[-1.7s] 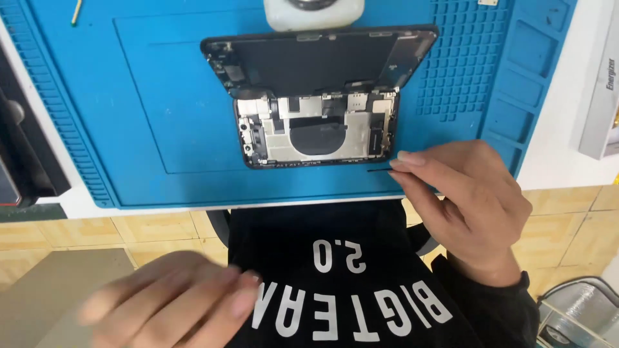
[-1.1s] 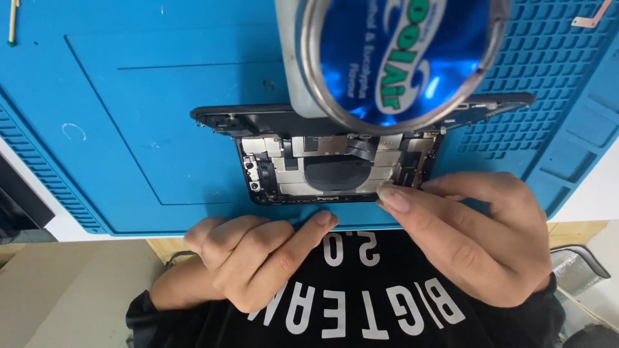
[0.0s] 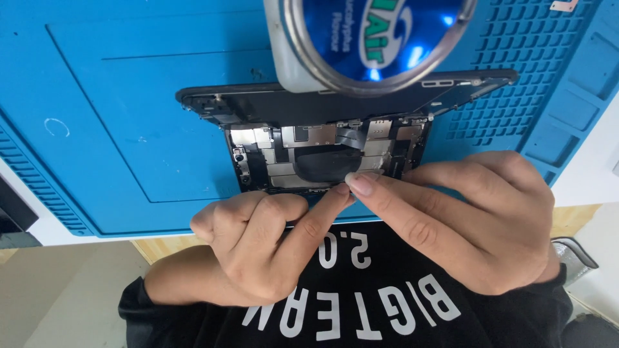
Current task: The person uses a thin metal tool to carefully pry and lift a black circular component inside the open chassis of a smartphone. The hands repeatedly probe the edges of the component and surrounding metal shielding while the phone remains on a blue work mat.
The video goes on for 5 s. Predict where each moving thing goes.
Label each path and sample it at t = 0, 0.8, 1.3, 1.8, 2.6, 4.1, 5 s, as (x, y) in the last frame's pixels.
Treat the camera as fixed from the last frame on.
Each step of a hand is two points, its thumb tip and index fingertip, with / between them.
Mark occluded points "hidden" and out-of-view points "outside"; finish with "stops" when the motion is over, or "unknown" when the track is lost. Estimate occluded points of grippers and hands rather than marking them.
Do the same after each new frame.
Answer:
thin black adhesive strip: hidden (355, 191) (347, 190) (352, 189) (380, 188) (410, 265) (411, 195)
left hand: (319, 197)/(342, 183) (329, 188)/(345, 187) (351, 193)/(333, 184) (334, 190)/(339, 185) (350, 196)/(341, 190) (408, 313)/(412, 293) (384, 200)/(384, 200)
right hand: (387, 199)/(362, 172) (375, 196)/(381, 192) (372, 192)/(368, 186) (375, 192)/(372, 187) (437, 195)/(438, 196) (423, 287)/(413, 276) (448, 206)/(451, 198)

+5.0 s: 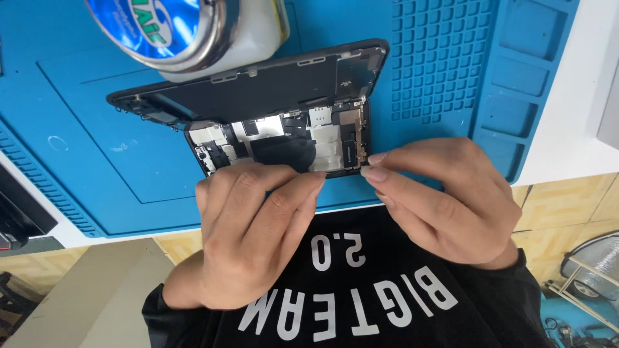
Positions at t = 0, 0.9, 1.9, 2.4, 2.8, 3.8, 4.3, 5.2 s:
left hand: (318, 179)/(318, 179) (325, 173)/(326, 170) (185, 268)/(190, 260) (91, 228)/(96, 222) (100, 192)/(107, 197) (243, 326)/(235, 300) (238, 279)/outside (259, 243)/outside
right hand: (384, 181)/(378, 172) (388, 176)/(378, 167) (397, 239)/(405, 247) (406, 283)/(408, 280) (351, 261)/(349, 253) unknown

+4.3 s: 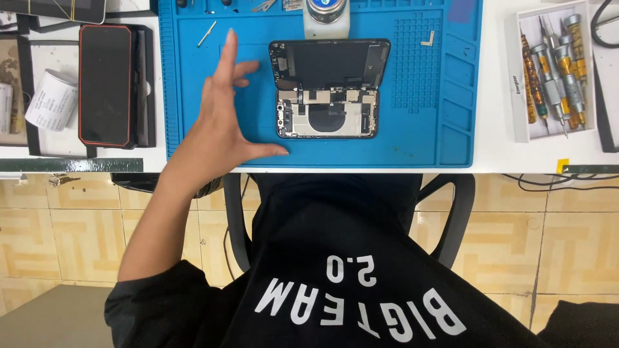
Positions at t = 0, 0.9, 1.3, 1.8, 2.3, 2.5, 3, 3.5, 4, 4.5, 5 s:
thin metal pry tool with dark handle: hidden (370, 167) (335, 121) (331, 125) stops
left hand: (288, 152)/(223, 43) (306, 133)/(206, 94) (302, 124)/(214, 76) (304, 121)/(222, 70) (304, 118)/(228, 65) (305, 119)/(229, 64) (306, 118)/(230, 64) (306, 120)/(230, 65) (306, 122)/(230, 69) stops

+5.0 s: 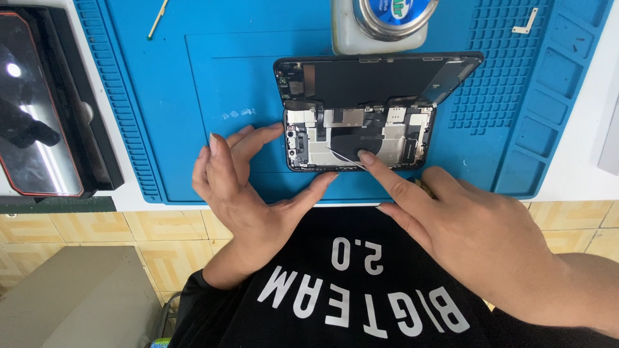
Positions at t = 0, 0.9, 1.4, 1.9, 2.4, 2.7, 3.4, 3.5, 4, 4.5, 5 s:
thin metal pry tool with dark handle: (368, 170) (367, 171) (367, 172) (367, 174) (370, 170) (366, 172) (368, 173) (366, 175) (368, 176) (346, 199) (345, 200)
right hand: (389, 219)/(367, 159) (389, 219)/(366, 160) (389, 220)/(367, 161) (388, 221)/(366, 163) (386, 218)/(367, 161) (384, 218)/(367, 159) (382, 220)/(366, 162) (381, 220)/(366, 162) (378, 223)/(365, 166) (345, 243)/(347, 183) (342, 243)/(347, 182)

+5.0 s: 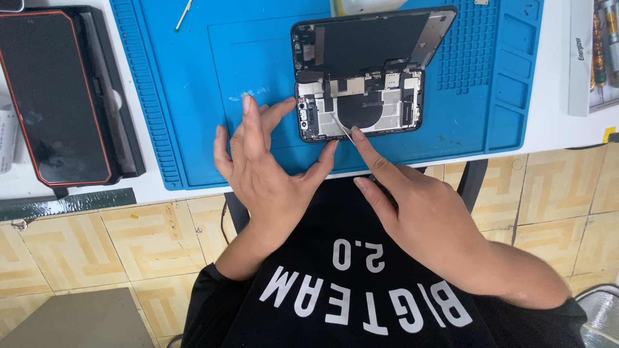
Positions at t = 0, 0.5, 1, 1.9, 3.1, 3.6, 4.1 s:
thin metal pry tool with dark handle: (358, 148) (367, 144) (373, 140) (373, 142) (367, 144) stops
right hand: (359, 191)/(357, 130) (375, 184)/(360, 125) (381, 182)/(369, 122) (378, 182)/(368, 123) (377, 186)/(363, 128) (374, 185)/(363, 126) (371, 186)/(363, 126)

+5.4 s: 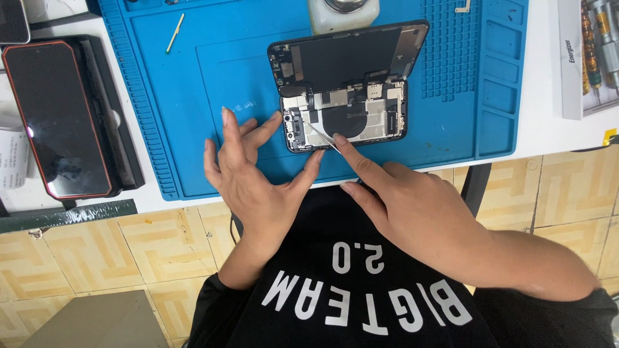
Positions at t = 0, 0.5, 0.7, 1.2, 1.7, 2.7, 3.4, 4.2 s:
thin metal pry tool with dark handle: (343, 155) (342, 156) (341, 157) (343, 159) (343, 158) (342, 158) (346, 161) (403, 314)
left hand: (323, 149)/(229, 118) (323, 150)/(228, 117) (322, 149)/(227, 115) (322, 150)/(227, 114) (323, 149)/(228, 116) (321, 150)/(223, 111) (322, 150)/(225, 113) (346, 314)/(337, 321)
right hand: (349, 195)/(338, 138) (349, 196)/(339, 140) (350, 197)/(339, 143) (352, 198)/(340, 145) (350, 200)/(341, 146) (350, 198)/(339, 145) (350, 198)/(343, 140) (418, 329)/(375, 307)

